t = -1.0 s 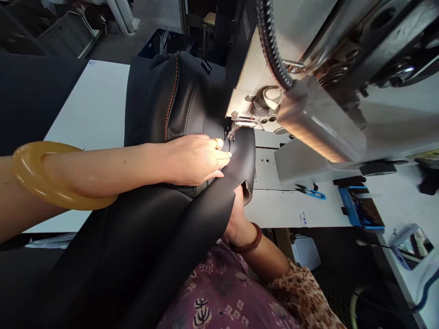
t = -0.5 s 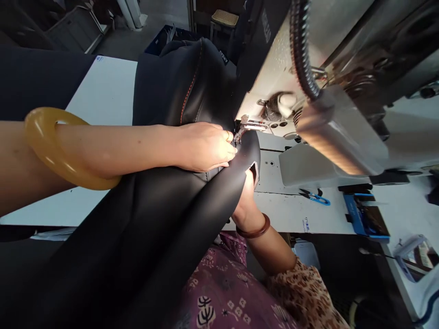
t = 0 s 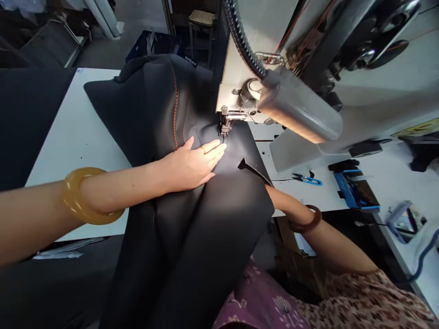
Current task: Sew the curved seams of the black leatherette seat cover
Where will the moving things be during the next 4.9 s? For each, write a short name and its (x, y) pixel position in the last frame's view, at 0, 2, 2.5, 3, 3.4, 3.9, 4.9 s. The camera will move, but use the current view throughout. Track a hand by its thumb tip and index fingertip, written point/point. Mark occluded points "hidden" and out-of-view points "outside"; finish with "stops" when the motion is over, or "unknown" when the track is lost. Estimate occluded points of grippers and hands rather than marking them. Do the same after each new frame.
black leatherette seat cover: (192, 201) (196, 172) (182, 146) (183, 147) (183, 147) (183, 129) (177, 110)
left hand: (211, 172)/(222, 156) (215, 148)/(220, 148) (220, 243)/(217, 230) (231, 272)/(206, 271) (228, 281)/(197, 280) (217, 183)/(220, 155) (211, 143)/(214, 142)

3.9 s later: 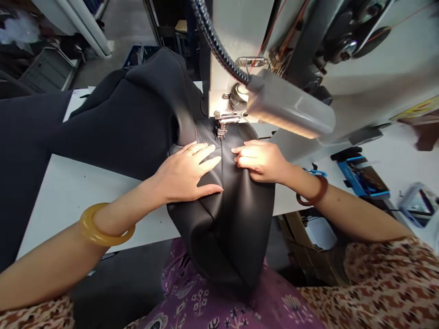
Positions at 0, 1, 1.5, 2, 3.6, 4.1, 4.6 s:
black leatherette seat cover: (180, 137) (172, 120) (174, 147) (156, 193) (162, 150) (159, 184) (164, 181)
left hand: (219, 187)/(219, 158) (209, 148)/(211, 147) (202, 111)/(200, 114) unknown
right hand: (249, 165)/(239, 169) (242, 141)/(235, 147) (257, 181)/(251, 184) (234, 224)/(254, 201) (249, 165)/(239, 168) (250, 149)/(241, 156) (254, 138)/(250, 136)

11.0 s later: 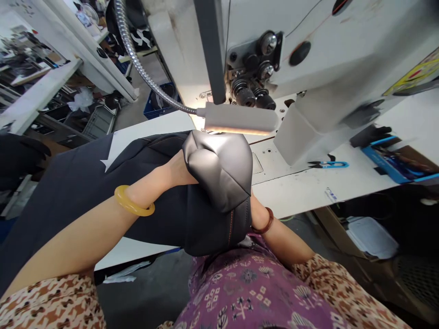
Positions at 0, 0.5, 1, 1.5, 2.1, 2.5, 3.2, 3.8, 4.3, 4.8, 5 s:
black leatherette seat cover: hidden hidden (189, 202) (189, 199) (179, 206) (182, 195) (181, 213) (183, 218) (183, 210) (190, 210) (192, 214)

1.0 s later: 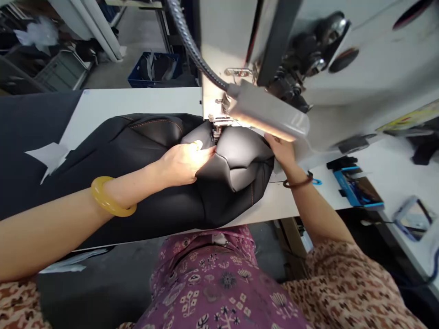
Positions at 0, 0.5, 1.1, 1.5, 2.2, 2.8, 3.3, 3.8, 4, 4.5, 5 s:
black leatherette seat cover: (171, 194) (173, 191) (160, 197) (166, 185) (160, 205) (161, 211) (163, 202) (172, 203) (174, 208) (167, 208) (175, 204)
left hand: (199, 163)/(213, 156) (198, 166)/(213, 156) (200, 158)/(213, 144) (197, 154)/(210, 152) (209, 157)/(217, 149) (156, 159)/(156, 165) (201, 148)/(206, 154) (204, 148)/(205, 153) (205, 148)/(205, 155) (204, 152)/(210, 150) (203, 147)/(208, 147)
right hand: (272, 136)/(270, 142) (218, 179)/(223, 172) (228, 167)/(233, 167) (222, 164)/(219, 161) (231, 154)/(230, 158) (224, 161)/(219, 153) (222, 162)/(217, 155) unknown

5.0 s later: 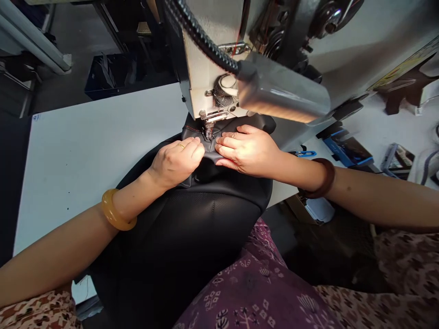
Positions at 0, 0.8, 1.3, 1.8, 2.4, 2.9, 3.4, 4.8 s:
black leatherette seat cover: (185, 219) (174, 222) (177, 217) (186, 221) (190, 228) (188, 224) (193, 226) (194, 202)
left hand: (199, 150)/(203, 148) (199, 152)/(204, 154) (198, 150)/(206, 146) (200, 147)/(203, 143) (201, 147)/(202, 142) (208, 149)/(205, 145) (210, 147)/(204, 138) (173, 293)/(165, 267)
right hand: (217, 163)/(218, 152) (202, 165)/(215, 148) (217, 160)/(215, 152) (218, 155)/(216, 149) (219, 156)/(216, 149) (224, 152)/(217, 147) (220, 148)/(219, 143) (215, 286)/(216, 287)

